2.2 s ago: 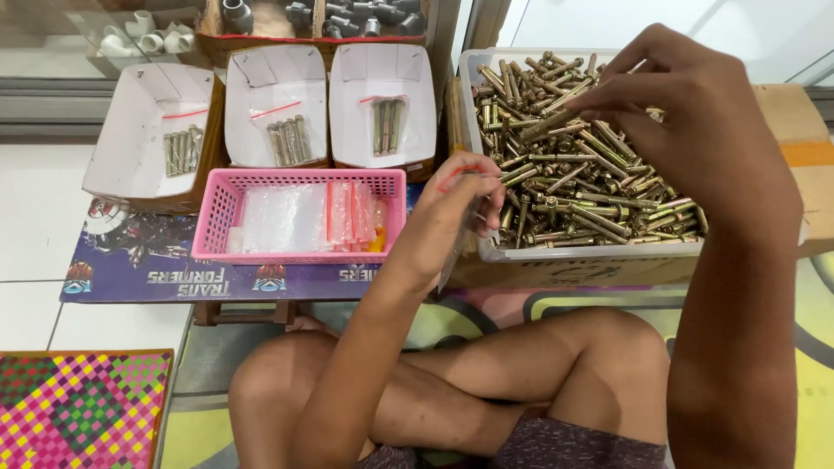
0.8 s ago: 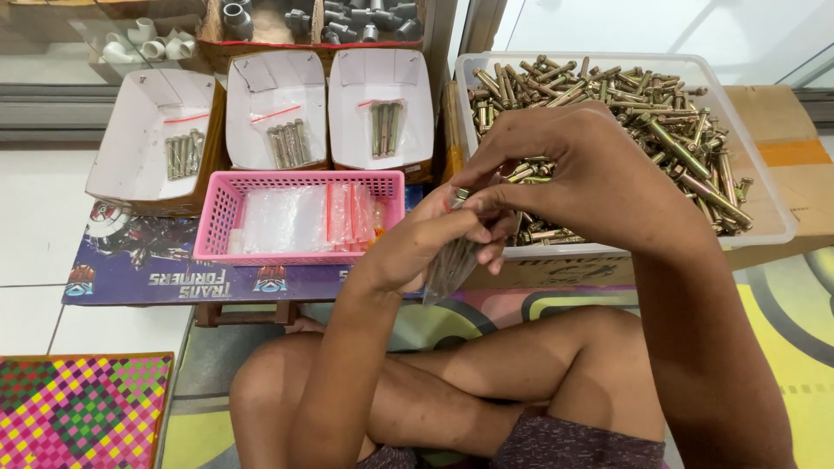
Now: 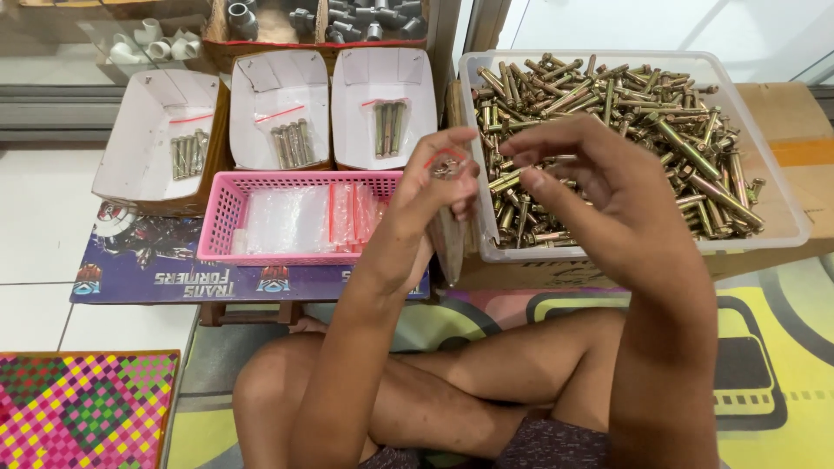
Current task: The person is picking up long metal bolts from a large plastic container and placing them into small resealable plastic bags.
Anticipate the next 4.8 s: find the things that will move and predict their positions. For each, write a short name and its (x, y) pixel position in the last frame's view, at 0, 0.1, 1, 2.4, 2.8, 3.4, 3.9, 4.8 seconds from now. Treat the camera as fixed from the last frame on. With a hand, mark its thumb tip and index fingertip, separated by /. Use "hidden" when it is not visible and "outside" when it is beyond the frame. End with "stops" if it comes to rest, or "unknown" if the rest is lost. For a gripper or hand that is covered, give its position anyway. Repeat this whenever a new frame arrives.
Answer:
small clear zip bag with red seal: (448, 219) (461, 208) (589, 235) (582, 234) (581, 239) (578, 253) (588, 254) (599, 283)
left hand: (469, 188)/(477, 136) (443, 177)/(460, 115) (568, 222)/(558, 204) (567, 228)/(528, 212) (568, 238)/(545, 196) (568, 245)/(575, 226) (579, 254)/(555, 241) (575, 293)/(604, 280)
right hand: (526, 188)/(513, 148) (511, 230)/(506, 168) (616, 227)/(609, 203) (602, 237)/(604, 224) (599, 242)/(604, 225) (586, 262)/(600, 245) (610, 267)/(600, 241) (611, 300)/(609, 274)

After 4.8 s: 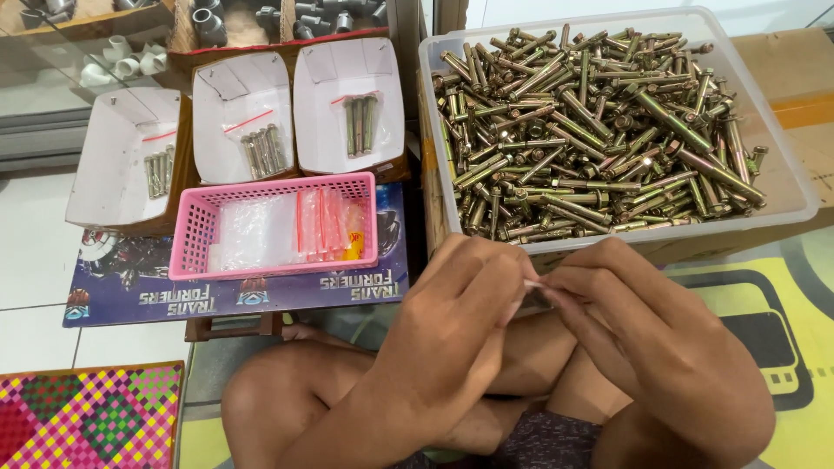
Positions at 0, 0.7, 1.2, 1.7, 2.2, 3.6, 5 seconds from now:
small clear zip bag with red seal: (533, 293) (529, 266) (527, 270) (462, 253) (414, 214) (332, 118) (344, 134)
left hand: (504, 307)/(524, 296) (508, 270)/(508, 256) (508, 291)/(468, 244) (432, 218)/(374, 218) (400, 234)/(402, 209) (304, 113)/(310, 113) (335, 105)/(342, 104)
right hand: (555, 308)/(549, 280) (559, 258)/(550, 243) (551, 272)/(567, 253) (483, 280)/(471, 234) (450, 216)/(431, 199) (353, 124)/(353, 123) (366, 119)/(366, 113)

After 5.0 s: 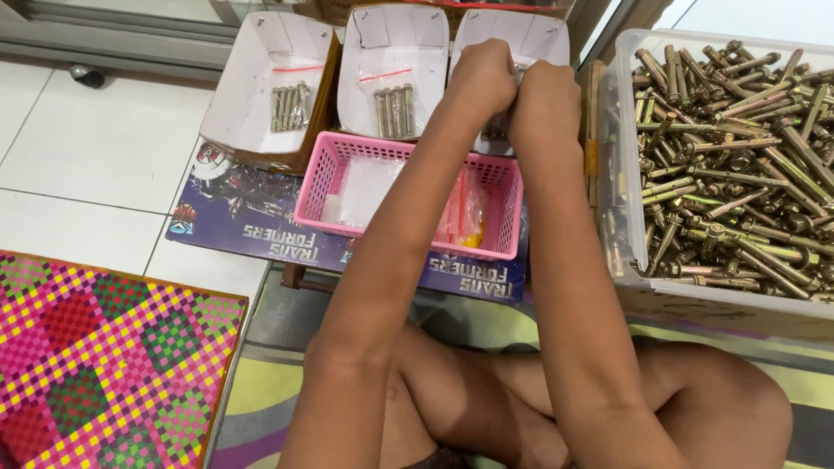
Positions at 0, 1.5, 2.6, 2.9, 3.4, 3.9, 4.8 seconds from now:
small clear zip bag with red seal: (503, 115) (528, 101) stops
clear zip bag with red seal: hidden (438, 196) (637, 178) (688, 255) (719, 276) (689, 236) (706, 228)
left hand: (498, 80)/(506, 80) (428, 204)/(420, 209) (648, 293)/(681, 277) (675, 304)/outside (725, 274)/(780, 205) (726, 225)/(728, 194) (742, 226)/(749, 191)
right hand: (530, 104)/(532, 97) (446, 181)/(445, 182) (631, 249)/(628, 219) (705, 303)/(714, 264) (733, 291)/(743, 261) outside outside

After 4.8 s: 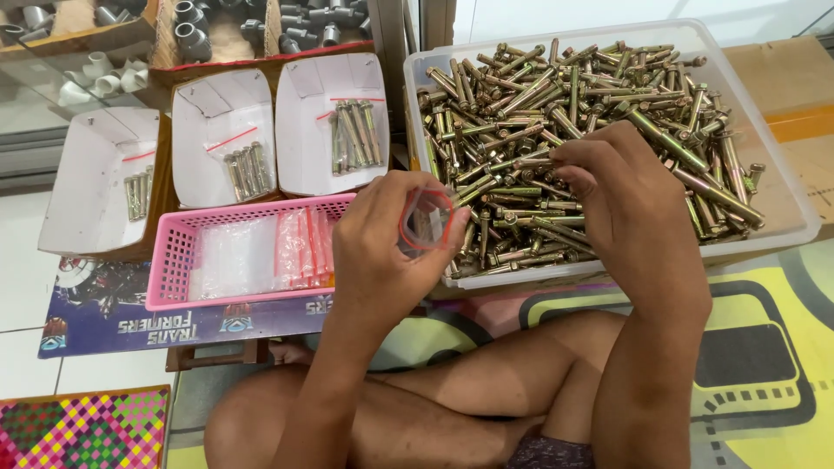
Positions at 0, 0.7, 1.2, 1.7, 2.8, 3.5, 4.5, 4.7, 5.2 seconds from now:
clear zip bag with red seal: (426, 225) (446, 264) (480, 291) (429, 257) (418, 230) (436, 250) (410, 296) (414, 298) (373, 253)
long gold hex bolt: (543, 163) (516, 256) (493, 240) (469, 222) hidden hidden hidden hidden hidden
long gold hex bolt: hidden hidden hidden hidden hidden (538, 189) (414, 268) (417, 268) hidden
left hand: (460, 215)/(438, 190) (490, 283)/(464, 242) (525, 323)/(511, 247) (474, 262)/(458, 218) (459, 225)/(439, 205) (472, 256)/(449, 227) (451, 289)/(461, 214) (452, 286)/(465, 205) (406, 232)/(403, 218)
right hand: (572, 175)/(559, 156) (541, 272)/(559, 242) (483, 293)/(491, 259) (436, 226)/(456, 231) (525, 193)/(514, 180) (586, 183)/(636, 158) (431, 265)/(434, 254) (439, 261)/(435, 250) (544, 131)/(541, 143)

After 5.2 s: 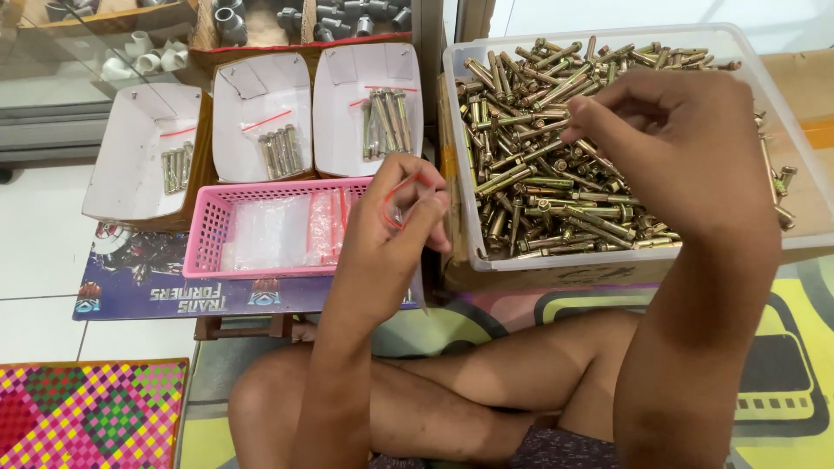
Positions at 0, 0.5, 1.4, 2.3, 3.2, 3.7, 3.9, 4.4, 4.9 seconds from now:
clear zip bag with red seal: (409, 221) (423, 222) (428, 225) (437, 267) (408, 245) (496, 187) (536, 181) (574, 188) (544, 180)
long gold hex bolt: hidden hidden (512, 117) (448, 209) hidden hidden hidden hidden hidden
left hand: (442, 202)/(440, 189) (453, 207)/(445, 187) (459, 207)/(446, 190) (468, 248)/(506, 171) (425, 226)/(436, 189) (471, 221)/(460, 148) (489, 236)/(493, 166) (520, 243)/(518, 213) (529, 230)/(516, 204)
right hand: (581, 112)/(576, 125) (539, 142)/(548, 140) (522, 122)/(528, 101) (448, 219)/(455, 200) (392, 188)/(417, 206) (483, 238)/(492, 168) (522, 225)/(526, 184) (537, 238)/(550, 199) (561, 206)/(576, 183)

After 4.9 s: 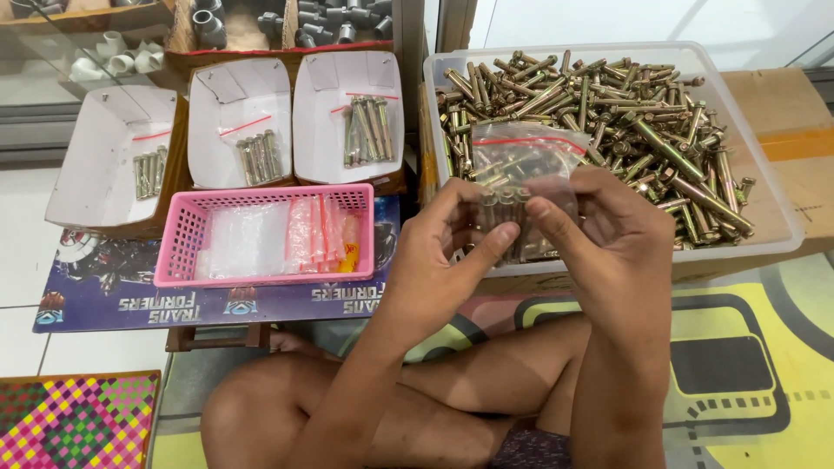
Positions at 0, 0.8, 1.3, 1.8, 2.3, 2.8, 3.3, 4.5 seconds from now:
clear zip bag with red seal: (524, 189) (455, 162) (431, 164) (435, 176) (438, 181) (446, 189) (456, 200) (454, 200)
left hand: (510, 237)/(497, 212) (456, 198)/(457, 162) (434, 196)/(438, 166) (437, 203)/(442, 173) (433, 206)/(439, 174) (439, 216)/(444, 183) (450, 231)/(459, 202) (447, 229)/(456, 196)
right hand: (540, 214)/(554, 192) (538, 117)/(535, 109) (500, 124)/(493, 105) (499, 161)/(488, 135) (499, 157)/(493, 144) (531, 138)/(491, 119) (527, 77)/(509, 78) (518, 75)/(518, 70)

